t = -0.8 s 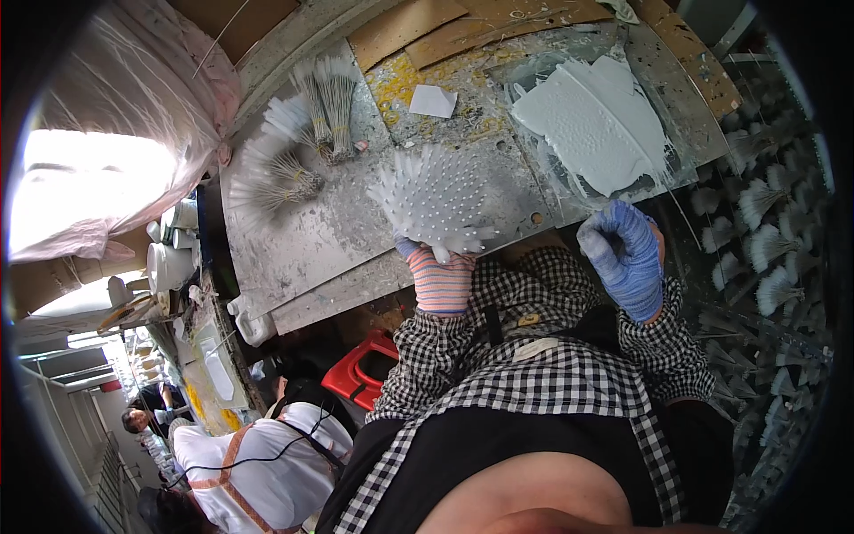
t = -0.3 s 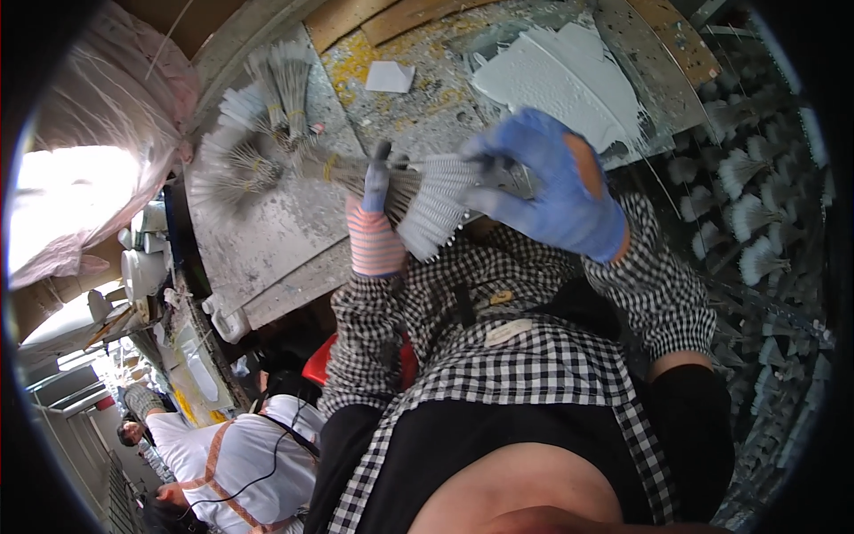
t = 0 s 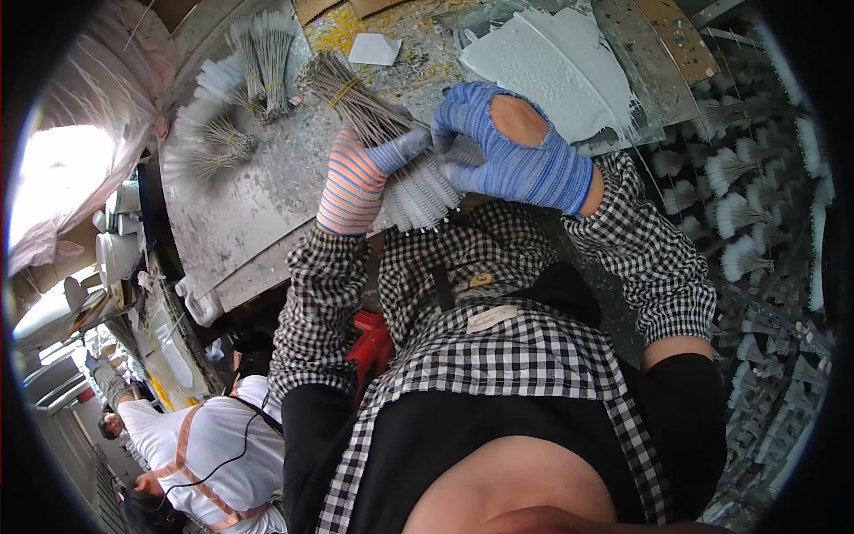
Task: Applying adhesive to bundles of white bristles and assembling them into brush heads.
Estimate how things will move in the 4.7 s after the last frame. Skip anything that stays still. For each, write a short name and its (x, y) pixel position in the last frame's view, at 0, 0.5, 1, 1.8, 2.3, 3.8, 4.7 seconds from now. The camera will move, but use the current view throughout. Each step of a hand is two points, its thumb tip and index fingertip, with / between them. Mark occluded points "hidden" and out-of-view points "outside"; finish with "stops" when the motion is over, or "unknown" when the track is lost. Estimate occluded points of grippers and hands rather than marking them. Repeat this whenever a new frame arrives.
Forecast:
bundle of white-bristled wire brushes: (394, 150) (405, 105) (581, 54) (568, 91) (514, 54) (266, 308) (153, 116)
left hand: (421, 137)/(409, 122) (430, 102)/(413, 74) (568, 58)/(584, 35) (560, 66)/(570, 65) (523, 59)/(535, 43) (253, 349)/(244, 303) (126, 99)/(126, 99)
right hand: (451, 172)/(450, 139) (473, 147)/(469, 129) (546, 68)/(549, 55) (548, 87)/(551, 78) (558, 84)/(563, 69) (430, 214)/(419, 206) outside/(175, 1)

